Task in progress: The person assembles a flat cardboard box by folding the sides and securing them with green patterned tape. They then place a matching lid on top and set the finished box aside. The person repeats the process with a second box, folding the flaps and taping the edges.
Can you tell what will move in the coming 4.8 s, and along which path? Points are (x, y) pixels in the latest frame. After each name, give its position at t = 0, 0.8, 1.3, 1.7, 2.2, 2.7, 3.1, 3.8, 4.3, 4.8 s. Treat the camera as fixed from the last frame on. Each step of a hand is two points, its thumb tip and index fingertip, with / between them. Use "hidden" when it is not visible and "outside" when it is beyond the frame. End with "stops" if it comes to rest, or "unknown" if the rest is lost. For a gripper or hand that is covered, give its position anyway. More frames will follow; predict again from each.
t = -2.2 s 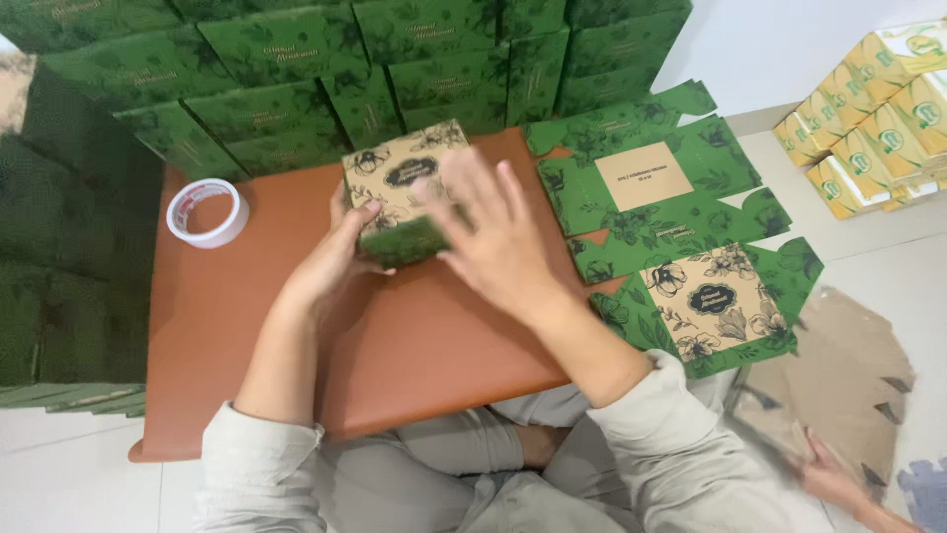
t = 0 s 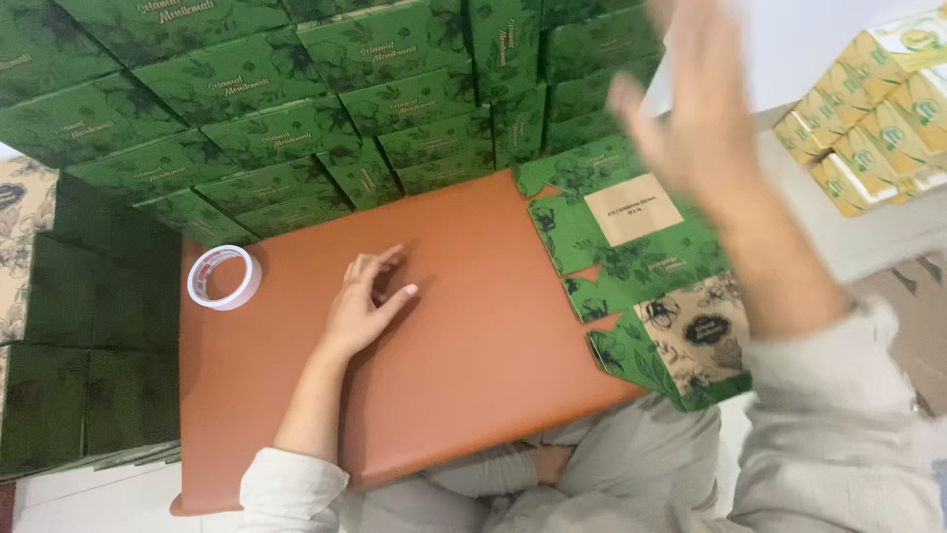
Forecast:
green and tan cardboard box blank: (656, 249) (656, 249) (656, 249) (656, 249) (653, 252) (554, 298) (457, 346) (361, 294) (423, 353) (426, 360)
left hand: (411, 295)/(401, 250) (481, 401)/(474, 348) (482, 411)/(474, 359) (481, 410)/(474, 358) (481, 410)/(473, 358) (438, 401)/(375, 379) (398, 439)/(415, 400) (335, 416)/(344, 401) (383, 414)/(378, 400) outside/(409, 461)
right hand: (576, 135)/(630, 51) (568, 319)/(583, 278) (571, 323)/(585, 281) (579, 310)/(591, 274) (603, 299)/(601, 281) (607, 391)/(569, 371) (511, 434)/(482, 414) (487, 490)/(475, 410) (511, 435)/(472, 413) (506, 469)/(480, 447)

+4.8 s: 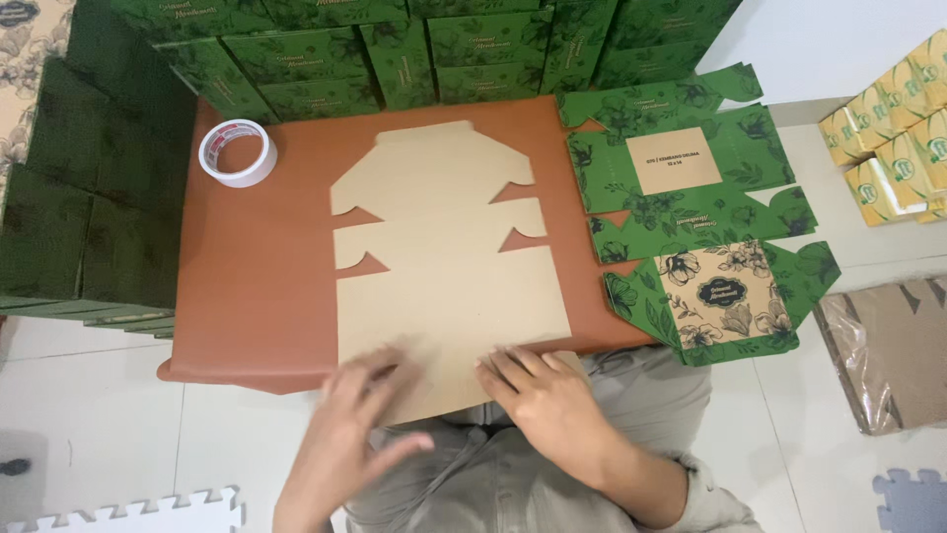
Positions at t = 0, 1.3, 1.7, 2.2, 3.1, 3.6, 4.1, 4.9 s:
green and tan cardboard box blank: (441, 274) (442, 252) (439, 240) (441, 228) (441, 232) (442, 235) (440, 237) (446, 271)
left hand: (429, 438)/(412, 362) (415, 369)/(423, 356) (413, 325)/(408, 305) (419, 322)/(416, 309) (412, 337)/(425, 307) (432, 366)/(424, 333) (427, 360)/(424, 338) (358, 384)/(372, 363)
right hand: (503, 391)/(481, 366) (504, 354)/(491, 348) (483, 315)/(467, 289) (475, 319)/(457, 291) (483, 360)/(486, 311) (403, 381)/(430, 309) (472, 362)/(488, 305) (515, 353)/(495, 343)

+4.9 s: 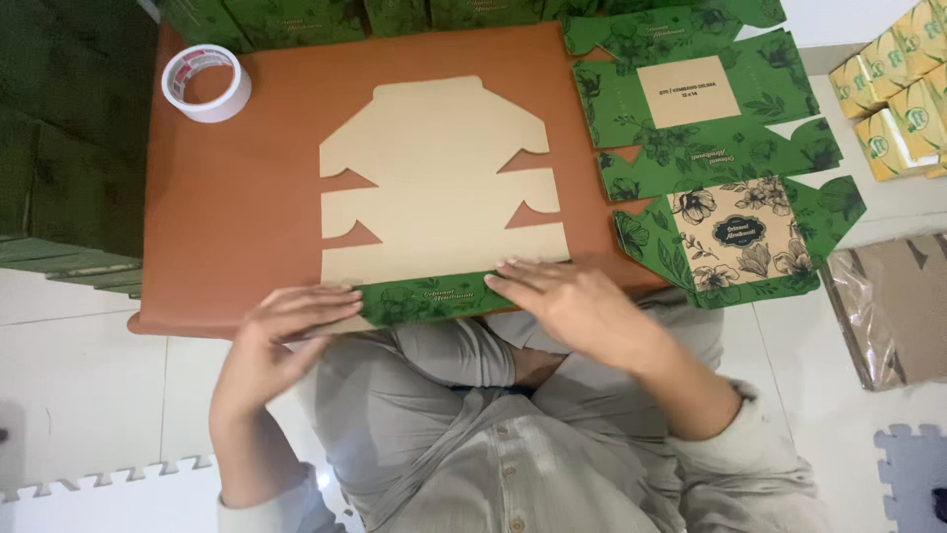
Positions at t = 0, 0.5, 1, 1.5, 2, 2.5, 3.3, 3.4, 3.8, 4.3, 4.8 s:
green and tan cardboard box blank: (441, 212) (435, 180) (433, 180) (438, 172) (439, 172) (441, 174) (435, 169) (435, 167) (434, 171) (404, 234) (436, 219)
left hand: (345, 331)/(360, 308) (345, 210)/(333, 194) (356, 226)/(316, 172) (415, 244)/(422, 215) (411, 240)/(416, 215) (379, 245)/(386, 220) (415, 195)/(399, 150) (415, 195)/(399, 150) (411, 210)/(387, 163) (380, 266)/(361, 237) (422, 312)/(423, 271)
right hand: (518, 295)/(496, 286) (495, 165)/(474, 145) (485, 174)/(475, 138) (402, 286)/(421, 229) (453, 275)/(461, 231) (515, 253)/(522, 223) (430, 191)/(449, 149) (434, 190)/(449, 150) (424, 206)/(417, 150) (404, 301)/(380, 230) (511, 244)/(490, 230)

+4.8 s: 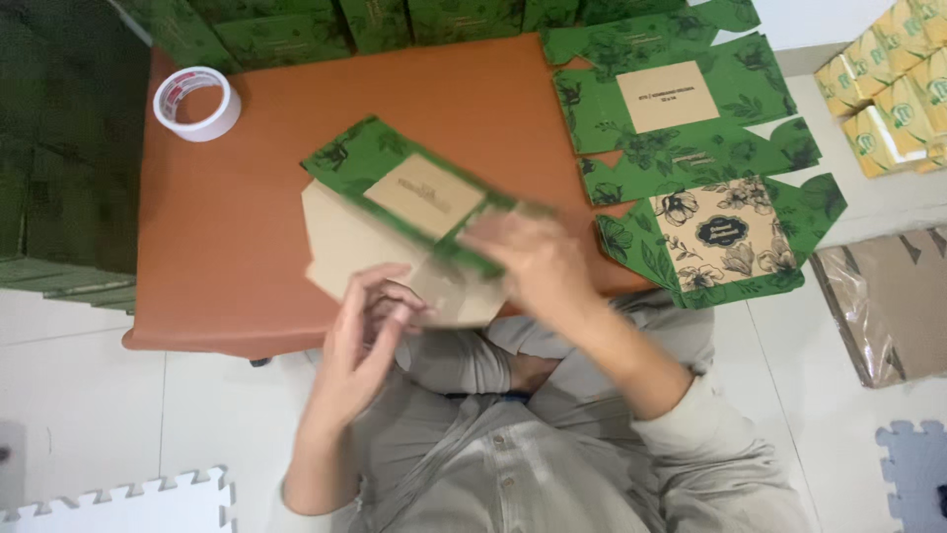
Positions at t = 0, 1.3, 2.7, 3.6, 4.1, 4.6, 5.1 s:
green and tan cardboard box blank: (419, 225) (427, 175) (428, 202) (426, 198) (421, 198) (418, 205) (410, 206)
left hand: (407, 316)/(407, 277) (385, 275)/(382, 229) (410, 292)/(409, 294) (410, 301)/(410, 282) (376, 315)/(344, 259) (414, 310)/(409, 275) (425, 334)/(411, 271)
right hand: (495, 248)/(474, 234) (473, 270)/(453, 249) (473, 273)/(474, 276) (481, 289)/(485, 265) (396, 317)/(398, 298) (462, 238)/(451, 226) (467, 133)/(459, 108)

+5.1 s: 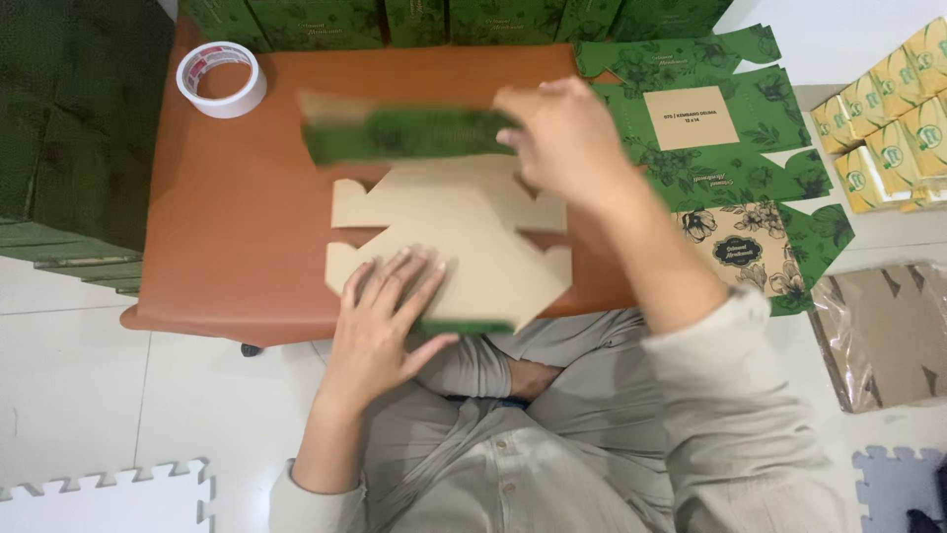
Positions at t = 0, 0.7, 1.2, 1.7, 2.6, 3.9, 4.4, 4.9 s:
green and tan cardboard box blank: (444, 204) (454, 217) (461, 184) stops
left hand: (449, 334)/(442, 269) (410, 321)/(436, 256) (365, 227)/(357, 197) (388, 230)/(378, 221) (401, 226)/(396, 163) (407, 237)/(403, 189) (406, 235)/(403, 188) (389, 237)/(368, 188)
right hand: (505, 137)/(499, 112) (517, 364)/(485, 256) (513, 225)/(539, 221) (532, 213)/(544, 234) (500, 164)/(500, 177) (402, 295)/(417, 237) (452, 294)/(471, 241) (506, 269)/(529, 215)

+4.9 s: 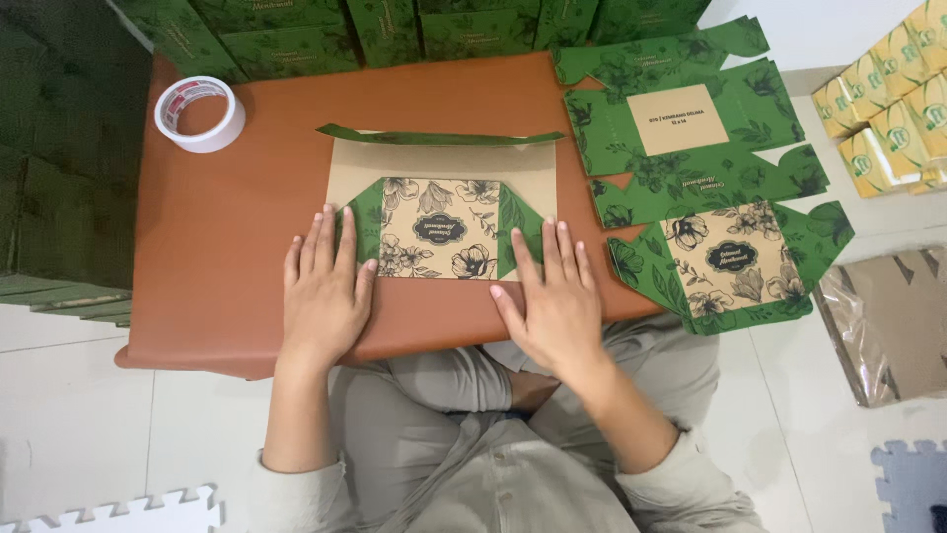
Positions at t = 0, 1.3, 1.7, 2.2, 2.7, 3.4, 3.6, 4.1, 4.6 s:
green and tan cardboard box blank: (441, 209) (439, 218) (436, 217) (438, 220) (395, 233) (425, 234) (422, 234) (421, 216) (431, 214)
left hand: (373, 263)/(350, 214) (424, 258)/(410, 214) (416, 255)/(397, 210) (397, 256)/(365, 195) (471, 343)/(464, 308) (340, 304)/(316, 261) (374, 374)/(341, 276) (364, 319)/(372, 298) (409, 348)/(378, 285)
right hand: (493, 290)/(514, 233) (417, 216)/(407, 186) (484, 232)/(500, 184) (445, 301)/(424, 242) (459, 275)/(458, 276) (604, 256)/(568, 203) (596, 276)/(546, 227) (427, 304)/(419, 290) (419, 241)/(424, 228)

